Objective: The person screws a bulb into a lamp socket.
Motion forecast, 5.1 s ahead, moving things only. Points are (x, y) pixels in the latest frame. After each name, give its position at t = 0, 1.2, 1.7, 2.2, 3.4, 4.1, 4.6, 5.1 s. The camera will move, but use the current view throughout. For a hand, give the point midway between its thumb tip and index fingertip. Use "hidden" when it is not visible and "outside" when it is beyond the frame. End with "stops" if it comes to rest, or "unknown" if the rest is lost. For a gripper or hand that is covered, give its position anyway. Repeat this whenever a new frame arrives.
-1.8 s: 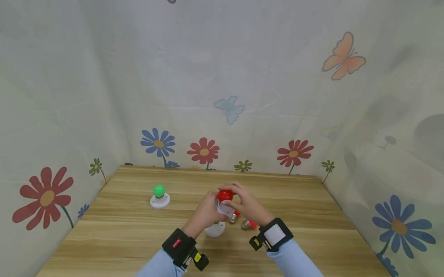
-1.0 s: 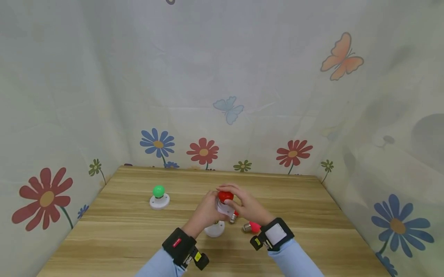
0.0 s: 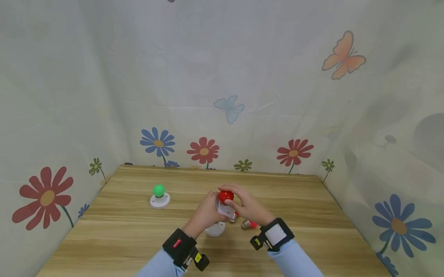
red light bulb: (226, 197) (227, 195) (224, 195) (222, 196) (186, 185) (187, 191) stops
white lamp socket: (225, 209) (225, 209) (223, 208) (222, 209) (189, 192) (190, 198) stops
left hand: (232, 204) (232, 204) (230, 204) (228, 205) (195, 191) (193, 195) (200, 200) (210, 218)
right hand: (224, 194) (226, 194) (235, 186) (244, 202) (244, 209) stops

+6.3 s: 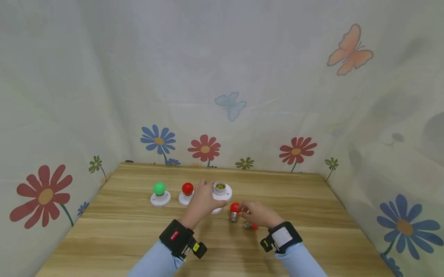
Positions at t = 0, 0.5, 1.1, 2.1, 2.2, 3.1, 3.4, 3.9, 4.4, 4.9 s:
white lamp socket: (221, 191) (222, 191) (221, 194) (223, 197) (224, 198) stops
pink light bulb: (252, 226) (252, 226) (253, 222) (243, 183) (237, 181) (225, 187) stops
right hand: (242, 210) (242, 211) (255, 220) (242, 183) (237, 180) (226, 187) (226, 184) (225, 187) stops

